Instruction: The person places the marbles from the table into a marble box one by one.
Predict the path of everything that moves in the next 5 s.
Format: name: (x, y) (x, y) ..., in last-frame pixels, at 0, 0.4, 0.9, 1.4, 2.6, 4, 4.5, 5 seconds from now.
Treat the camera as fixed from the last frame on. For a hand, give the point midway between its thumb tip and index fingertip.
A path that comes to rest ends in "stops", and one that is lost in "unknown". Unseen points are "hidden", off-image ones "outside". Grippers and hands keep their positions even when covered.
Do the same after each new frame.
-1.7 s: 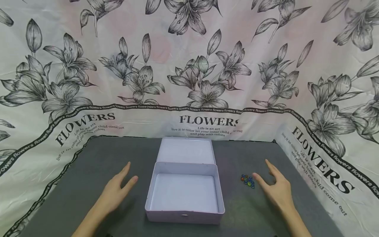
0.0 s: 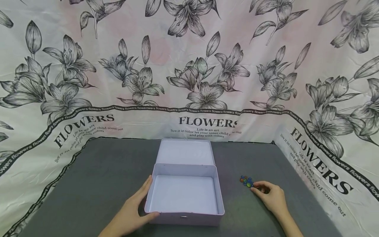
blue glass marble: (252, 187) (251, 187) (251, 186) (250, 179) (232, 157) (191, 154) (183, 159) (176, 164)
right hand: (254, 186) (254, 185) (253, 184) (253, 177) (235, 157) (194, 154) (187, 159) (180, 164)

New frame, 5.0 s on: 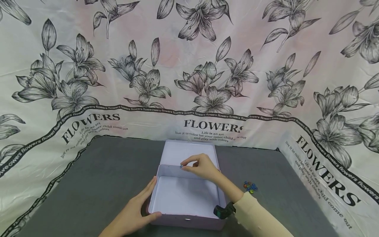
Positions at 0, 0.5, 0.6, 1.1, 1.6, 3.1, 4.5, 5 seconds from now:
blue glass marble: (181, 167) (177, 173) (177, 174) (175, 185) (182, 193) stops
right hand: (184, 167) (181, 173) (180, 174) (179, 184) (180, 181) (261, 176) (258, 190) (257, 187)

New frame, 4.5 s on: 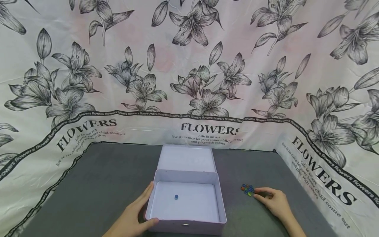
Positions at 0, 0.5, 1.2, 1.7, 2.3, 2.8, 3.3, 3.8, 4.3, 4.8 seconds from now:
blue glass marble: (253, 190) (252, 190) (252, 188) (252, 182) (236, 168) (225, 158) (212, 150) (198, 146) (181, 152) (171, 164)
right hand: (255, 192) (254, 189) (255, 187) (255, 181) (240, 168) (229, 158) (217, 150) (203, 146) (187, 153) (176, 164)

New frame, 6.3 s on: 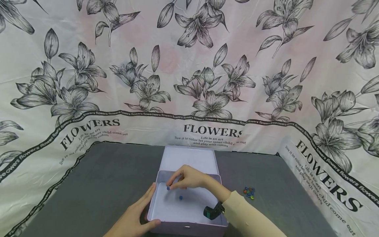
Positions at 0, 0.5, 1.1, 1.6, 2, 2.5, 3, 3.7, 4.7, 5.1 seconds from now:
blue glass marble: (168, 188) (180, 216) stops
blue glass marble: (252, 192) (252, 192) (252, 192) (252, 192) (252, 192) hidden hidden (251, 193) (247, 175) (238, 164)
right hand: (172, 187) (175, 183) (202, 164) (239, 165) (257, 177) (255, 189) (254, 192) (254, 192) (250, 174) (241, 164)

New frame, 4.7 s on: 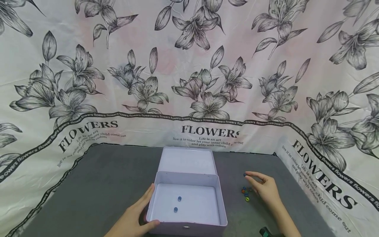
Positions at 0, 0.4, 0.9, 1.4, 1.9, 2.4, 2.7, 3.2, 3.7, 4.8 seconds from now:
blue glass marble: (245, 174) (235, 164) (221, 152) (204, 147) (187, 153) (179, 165) (177, 170) (177, 175) (179, 213) (179, 213)
right hand: (248, 174) (239, 164) (224, 151) (208, 146) (192, 152) (183, 164) (181, 169) (181, 175) (180, 177) (220, 163)

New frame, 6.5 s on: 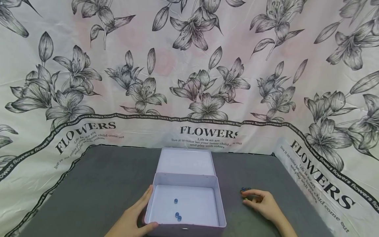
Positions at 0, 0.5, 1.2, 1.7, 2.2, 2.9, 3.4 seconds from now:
yellow-green glass marble: (245, 199) (246, 199) (246, 199) (244, 195) (242, 182) (225, 167) (213, 157)
right hand: (245, 196) (247, 195) (249, 199) (247, 194) (245, 181) (229, 166) (217, 156)

